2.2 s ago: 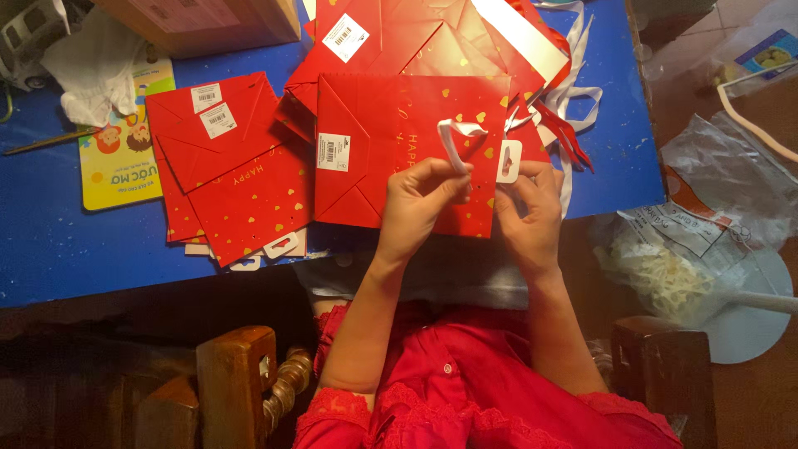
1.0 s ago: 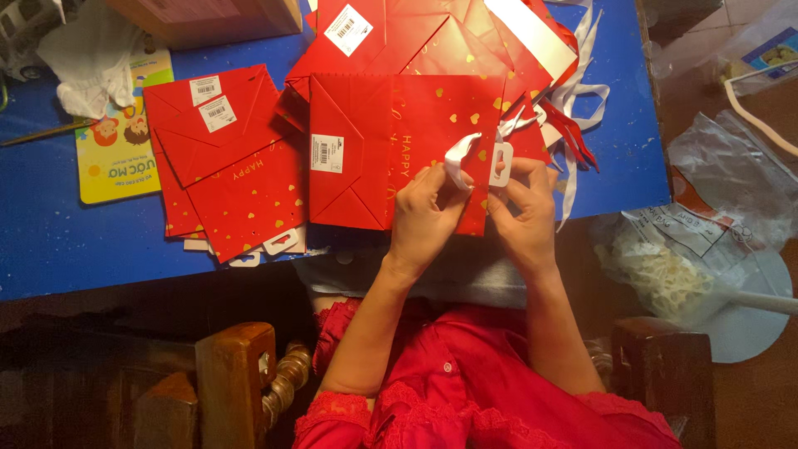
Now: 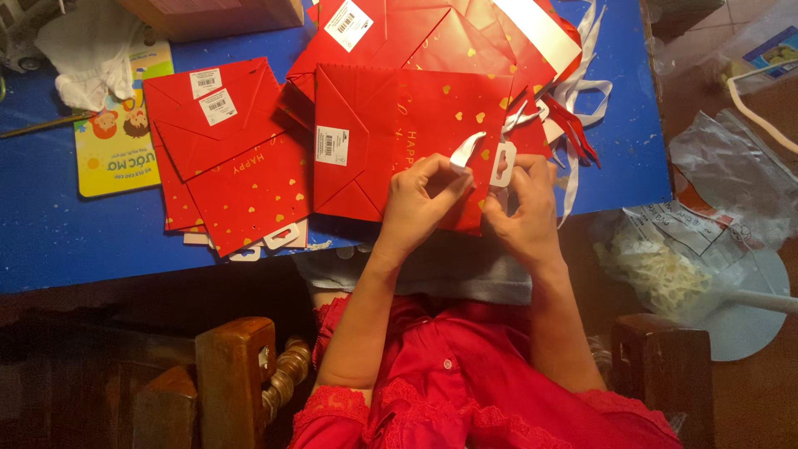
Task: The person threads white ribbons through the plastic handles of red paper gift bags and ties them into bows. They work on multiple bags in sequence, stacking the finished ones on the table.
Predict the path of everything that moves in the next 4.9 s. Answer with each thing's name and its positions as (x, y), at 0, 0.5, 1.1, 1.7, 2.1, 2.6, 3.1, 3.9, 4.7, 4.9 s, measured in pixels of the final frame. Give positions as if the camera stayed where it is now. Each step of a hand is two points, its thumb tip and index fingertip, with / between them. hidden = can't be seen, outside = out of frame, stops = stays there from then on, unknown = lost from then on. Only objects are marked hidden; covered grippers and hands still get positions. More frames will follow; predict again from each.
red Valentine's gift bag: (409, 147) (409, 148) (410, 150) (413, 136) (408, 129) (397, 122) (400, 109) (391, 106) (402, 127) (404, 126)
white ribbon: (463, 155) (463, 165) (470, 156) (530, 150) (496, 117) (416, 159) hidden hidden hidden hidden
white ribbon: (572, 181) (572, 181) (572, 181) (572, 181) (572, 181) (572, 181) (572, 181) (572, 181) (522, 192) (468, 186)
left hand: (468, 179)/(465, 175) (451, 170)/(455, 158) (458, 163)/(465, 150) (482, 196)/(462, 141) (437, 178)/(433, 176) (398, 199)/(390, 193) (405, 364)/(387, 374) (438, 191)/(428, 169) (442, 199)/(445, 181) (441, 199)/(446, 180)
right hand: (489, 197)/(491, 174) (499, 165)/(506, 143) (508, 126)/(511, 125) (574, 149)/(589, 132) (551, 163)/(527, 111) (488, 209)/(463, 175) (474, 174)/(483, 192) (581, 216)/(577, 202) (503, 209)/(508, 197) (471, 198)/(477, 185)

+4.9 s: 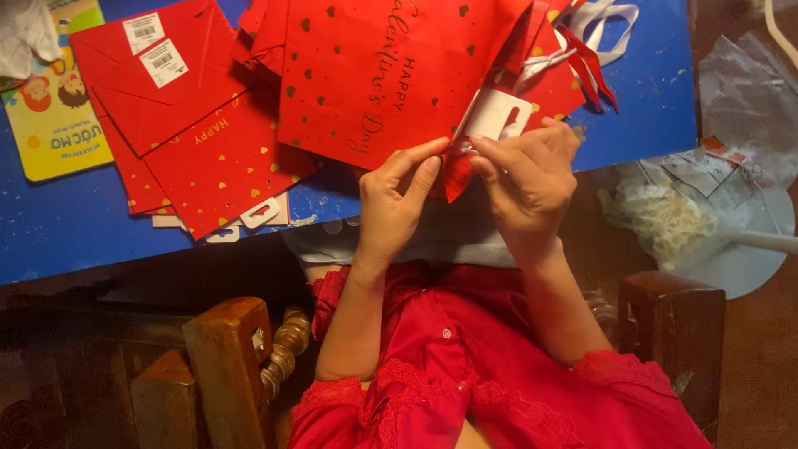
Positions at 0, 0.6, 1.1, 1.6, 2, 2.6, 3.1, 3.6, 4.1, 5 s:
red Valentine's gift bag: (389, 77) (403, 74) (408, 74) (413, 76) (411, 73) (413, 76) (412, 76) (412, 77) (412, 76) (414, 83)
white ribbon: (466, 147) hidden hidden (456, 150) (449, 151) (422, 127) (427, 142) (394, 140) (380, 149) (336, 169)
left hand: (436, 160)/(441, 139) (465, 172)/(458, 139) (457, 147)/(455, 144) (457, 149)/(454, 116) (461, 152)/(451, 113) (420, 147)/(380, 97) (458, 157)/(456, 152) (470, 165)/(466, 139) (441, 158)/(445, 145) (263, 158)/(278, 137)
right hand: (470, 158)/(476, 143) (481, 160)/(487, 147) (486, 160)/(482, 136) (485, 155)/(486, 129) (496, 159)/(489, 135) (490, 148)/(490, 135) (486, 151)/(487, 133) (482, 152)/(487, 134) (485, 152)/(488, 138) (488, 151)/(492, 133)

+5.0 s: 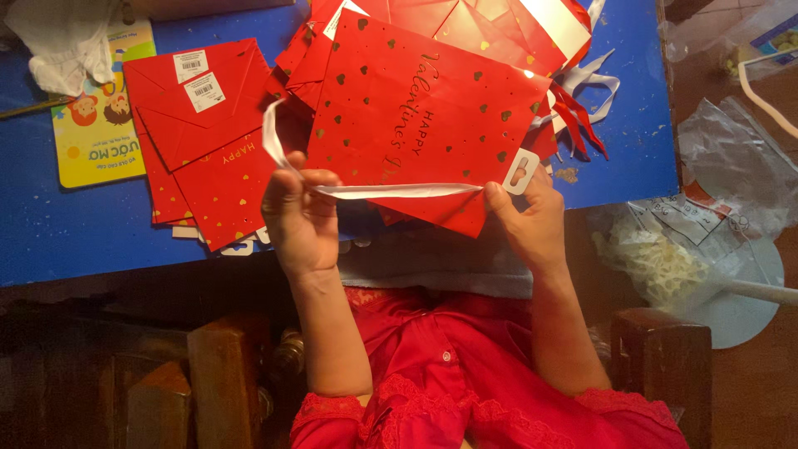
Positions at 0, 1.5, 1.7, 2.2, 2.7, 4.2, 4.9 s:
red Valentine's gift bag: (424, 122) (425, 139) (425, 140) (426, 138) (426, 138) (427, 142) (429, 146)
white ribbon: (349, 192) (454, 205) (457, 206) (462, 204) (475, 196) (475, 134) (473, 139)
left hand: (282, 179)/(297, 161) (490, 131)/(482, 136) (491, 133)/(483, 138) (494, 131)/(484, 138) (499, 134)/(489, 143) (486, 128)/(480, 149) (475, 116)/(464, 150)
right hand: (489, 187)/(493, 171) (498, 189)/(516, 141) (498, 190)/(514, 144) (499, 188)/(504, 154) (502, 186)/(510, 150) (593, 136)/(576, 131) (528, 137)/(531, 132)

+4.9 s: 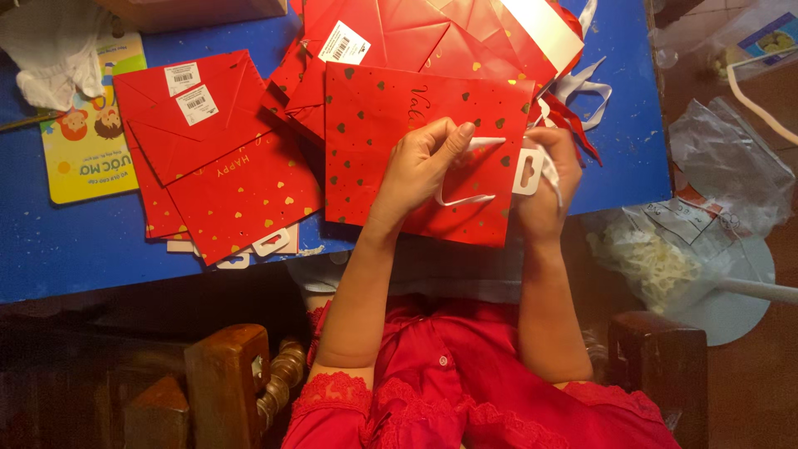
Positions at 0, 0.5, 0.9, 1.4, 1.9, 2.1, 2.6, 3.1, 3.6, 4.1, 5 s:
red Valentine's gift bag: (424, 155) (424, 154) (424, 153) (422, 152) (422, 152) (422, 152) (422, 151) (422, 151) (414, 144) (401, 138) (444, 74)
white ribbon: (468, 147) (461, 155) (487, 158) (484, 157) (484, 163) (484, 159) (493, 166) (497, 166) (539, 144) (440, 153) (502, 116)
left hand: (469, 124)/(459, 158) (460, 113)/(460, 145) (471, 152)/(496, 148) (481, 156)/(494, 151) (481, 155)/(466, 104) (473, 156)/(465, 110) (467, 154)/(471, 113) (476, 161)/(471, 115) (491, 195)/(489, 146) (435, 203)/(445, 171) (431, 164)/(418, 136)
right hand: (522, 144)/(525, 139) (512, 151)/(521, 136) (505, 151)/(510, 141) (507, 155)/(514, 137) (530, 140)/(530, 137) (513, 154)/(527, 130) (533, 139)/(540, 139) (529, 141)/(534, 143) (565, 145)/(565, 129) (438, 216)/(432, 196) (530, 163)/(559, 124)

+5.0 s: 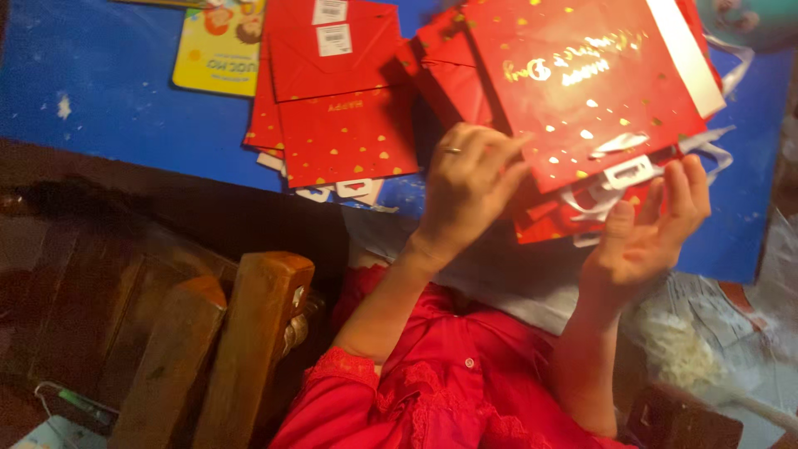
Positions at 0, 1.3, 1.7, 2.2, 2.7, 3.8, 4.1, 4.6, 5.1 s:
red Valentine's gift bag: (583, 85) (583, 67) (583, 67) hidden hidden hidden hidden hidden hidden
red Valentine's gift bag: (343, 100) (294, 79) (483, 108) (551, 103) (563, 88) (574, 104) (574, 102) (569, 104) (560, 94)
white ribbon: (718, 155) (718, 155) (718, 155) (718, 155) (699, 151) (589, 181) (599, 193) (619, 222) (643, 215)
left hand: (526, 168)/(528, 136) (295, 119)/(272, 77) (363, 181)/(339, 154) (518, 237)/(526, 198) (571, 178)/(578, 162) (593, 225)/(613, 186) (587, 205)/(593, 205) (588, 221)/(596, 194) (554, 177)/(561, 163)
right hand: (624, 201)/(670, 174) (522, 204)/(518, 196) (553, 243)/(548, 201) (606, 219)/(658, 182) (685, 184)/(707, 164) (610, 214)/(597, 219) (620, 214)/(624, 212) (627, 223)/(633, 207) (633, 210)/(654, 205)

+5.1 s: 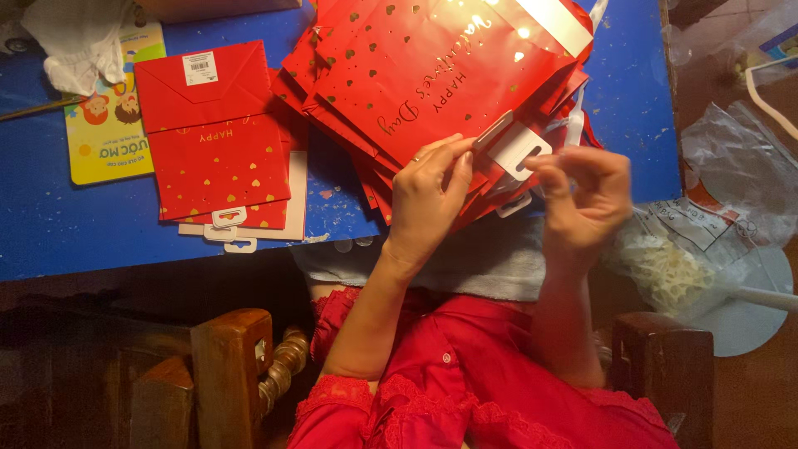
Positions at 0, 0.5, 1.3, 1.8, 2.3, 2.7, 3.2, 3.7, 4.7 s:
white ribbon: (549, 168) (520, 179) (472, 153) (469, 155) (479, 165) (461, 151) (446, 143) (442, 151) (431, 131)
left hand: (469, 154)/(470, 139) (468, 164)/(470, 136) (457, 145)/(460, 139) (476, 161)/(470, 126) (470, 160)/(471, 151) (473, 174)/(467, 140) (469, 165)/(465, 158) (475, 173)/(474, 165) (465, 160)/(472, 153)
right hand: (544, 165)/(562, 152) (488, 167)/(496, 165) (497, 173)/(501, 153) (484, 181)/(493, 148) (494, 169)/(504, 146) (495, 169)/(506, 143) (495, 171)/(508, 143) (496, 171)/(507, 148) (494, 168)/(503, 148)

